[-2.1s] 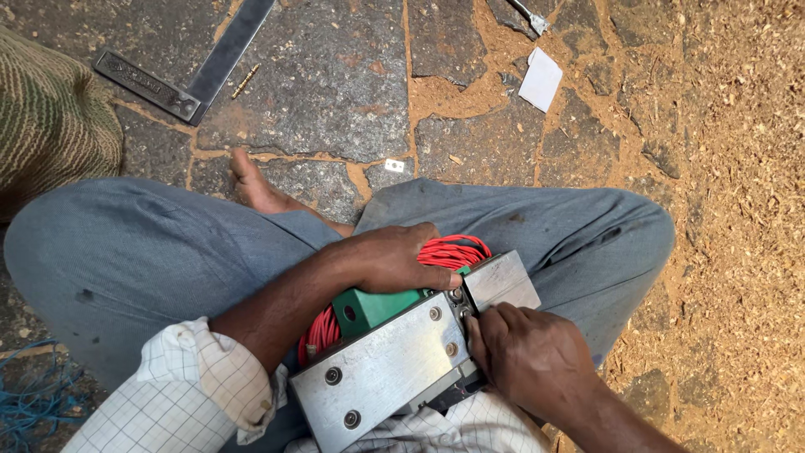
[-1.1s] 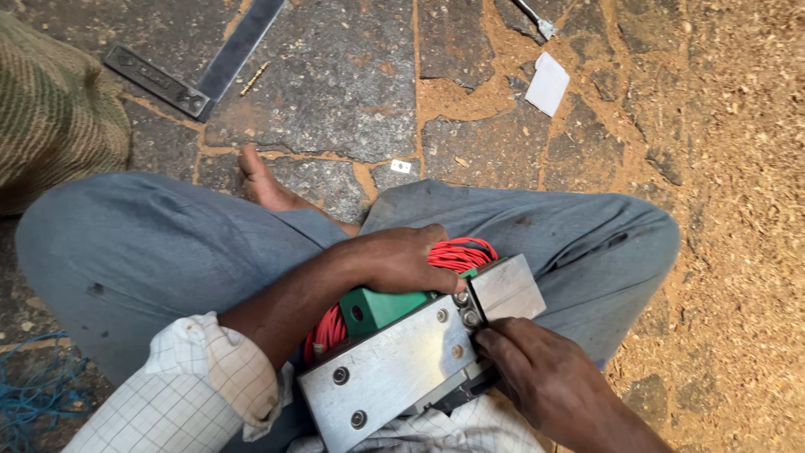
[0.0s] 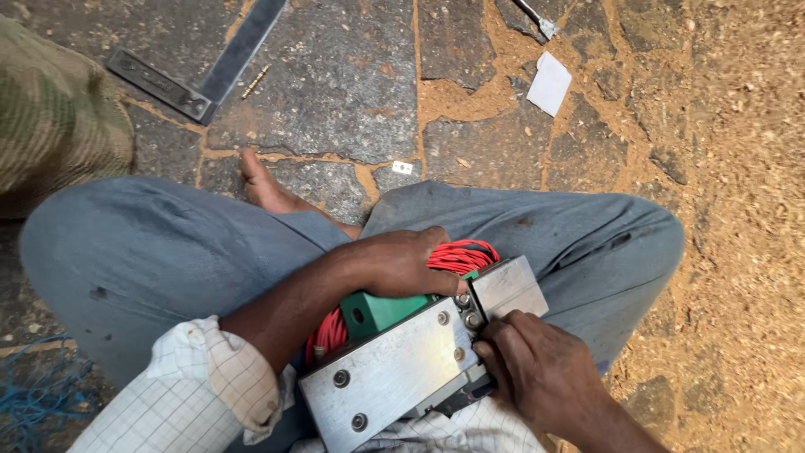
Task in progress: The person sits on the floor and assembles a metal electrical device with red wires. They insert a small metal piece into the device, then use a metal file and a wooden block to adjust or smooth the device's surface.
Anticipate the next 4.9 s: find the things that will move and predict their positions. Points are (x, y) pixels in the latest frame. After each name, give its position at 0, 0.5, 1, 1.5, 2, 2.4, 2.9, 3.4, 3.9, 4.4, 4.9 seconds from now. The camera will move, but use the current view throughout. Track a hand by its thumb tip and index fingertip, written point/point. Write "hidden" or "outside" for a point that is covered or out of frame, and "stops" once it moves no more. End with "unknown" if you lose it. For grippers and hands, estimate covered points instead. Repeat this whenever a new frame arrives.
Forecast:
right hand: (476, 349)/(492, 341) (482, 359)/(494, 339) (474, 340)/(497, 346) (483, 358)/(491, 339) (491, 374)/(485, 336) (501, 388)/(485, 337) (472, 343)/(498, 348) (491, 366)/(486, 335) (483, 358)/(491, 335) (474, 349)/(496, 347) (495, 379)/(487, 336)

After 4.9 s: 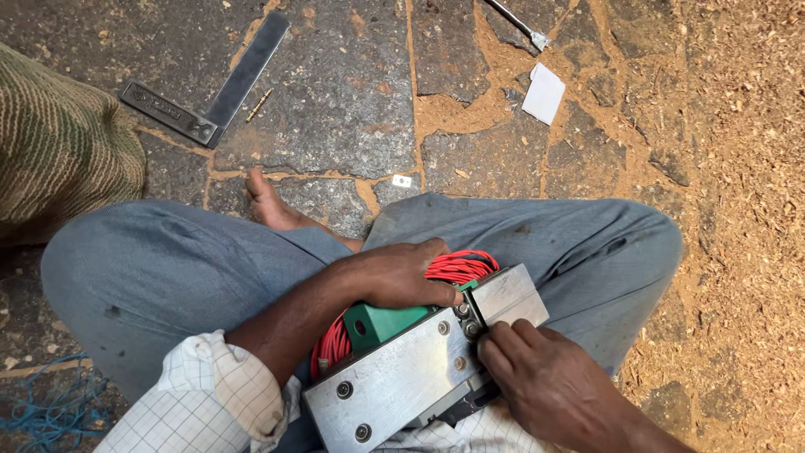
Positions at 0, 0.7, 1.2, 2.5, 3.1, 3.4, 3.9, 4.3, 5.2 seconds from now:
left hand: (455, 304)/(435, 244) (458, 302)/(437, 256) stops
right hand: (499, 389)/(490, 345) (493, 381)/(490, 342) (489, 367)/(492, 343) (483, 360)/(493, 343) (485, 361)/(494, 342) (489, 363)/(494, 344) (484, 359)/(495, 344) stops

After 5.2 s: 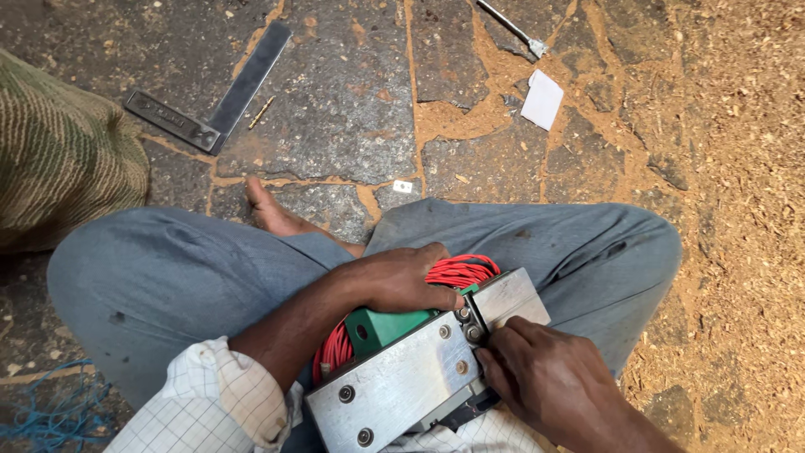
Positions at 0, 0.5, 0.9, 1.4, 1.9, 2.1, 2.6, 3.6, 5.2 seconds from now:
green electric planer with steel base and red cord: (419, 359) (420, 360) (421, 360) (421, 358) (401, 356) (389, 344) (339, 298) (397, 362) (409, 342)
left hand: (459, 307)/(436, 262) (457, 299)/(436, 261) (455, 298)/(439, 266) (453, 297)/(438, 265) (437, 302)/(427, 272) (416, 294)/(405, 270) (335, 267)/(351, 244) (429, 315)/(416, 273) (197, 116)/(140, 57)
right hand: (484, 361)/(495, 349) (475, 328)/(478, 309) (467, 323)/(479, 309) (468, 321)/(476, 305) (533, 293)/(536, 294) (657, 307)/(647, 321) (549, 366)/(569, 348) (542, 353)/(539, 348) (475, 365)/(488, 354)

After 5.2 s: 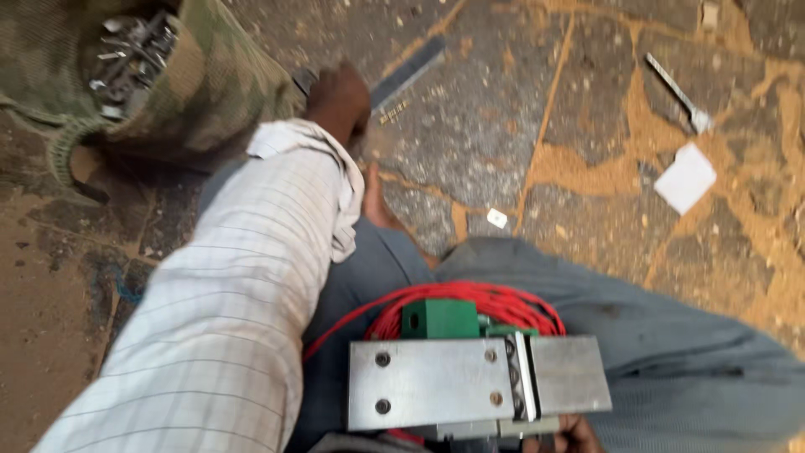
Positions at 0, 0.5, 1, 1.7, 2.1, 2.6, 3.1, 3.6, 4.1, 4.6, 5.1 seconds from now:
green electric planer with steel base and red cord: (468, 369) (467, 366) (466, 363) (457, 366) (452, 366) (449, 365) (449, 362) (445, 358) (422, 345) (428, 354) (474, 377)
steel try square: (377, 94) (366, 104) (381, 59) (301, 334) (319, 335) (314, 334) (310, 392) (308, 391) (433, 144) (467, 188) (468, 187)
left hand: (369, 115)/(346, 60) (320, 72)/(278, 70) (376, 55)/(360, 37) (317, 354)/(309, 342) (337, 353)/(327, 340) (332, 353)/(326, 338) (317, 405)/(310, 385) (321, 402)/(313, 382) (424, 111)/(408, 101) (446, 214)/(435, 192) (529, 352)/(527, 339)

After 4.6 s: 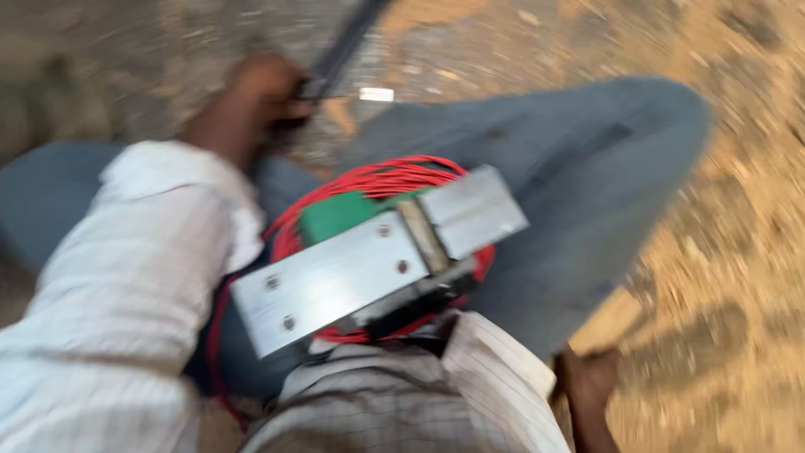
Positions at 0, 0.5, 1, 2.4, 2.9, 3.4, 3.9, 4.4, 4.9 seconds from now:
green electric planer with steel base and red cord: (375, 254) (420, 254) (440, 265) (431, 264) (424, 265) (420, 266) (414, 266) (407, 265) (402, 265)
wooden block: (606, 325) (737, 265) (553, 248) (515, 215) (510, 216) (512, 218) (518, 224) (520, 223) (525, 234)
left hand: (321, 113)/(300, 95) (417, 207)/(420, 196) (435, 206)/(430, 196) stops
right hand: (560, 337)/(587, 352) (696, 317)/(759, 233) (608, 300)/(587, 214) (568, 259)/(536, 182) (563, 256)/(537, 183) (566, 258)/(541, 184) (572, 265)/(545, 190) (573, 264)/(546, 193) (582, 268)/(552, 199)

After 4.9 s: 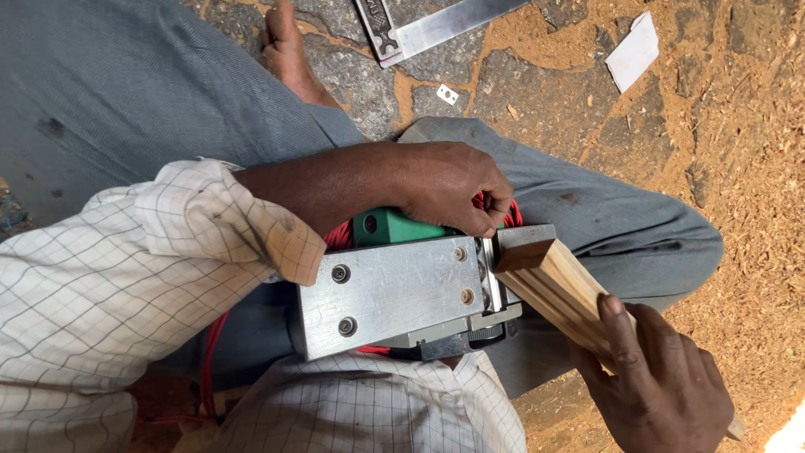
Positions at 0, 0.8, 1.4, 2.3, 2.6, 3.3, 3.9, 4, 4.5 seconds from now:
steel try square: (402, 42) (402, 42) (402, 42) (407, 16) (362, 63) (184, 248) (219, 253) (218, 252) (207, 281)
wooden block: (575, 306) (568, 288) (691, 334) hidden hidden hidden hidden hidden hidden
left hand: (483, 239)/(477, 229) (481, 237)/(473, 227) (498, 152)/(484, 136) outside unknown
right hand: (578, 339)/(616, 290) (571, 320)/(609, 272) (618, 354)/(717, 335) (517, 369)/(534, 365) (489, 335)/(493, 330) (480, 311)/(481, 336) (472, 318)/(478, 335) (466, 320)/(480, 338) (473, 316)/(476, 333)

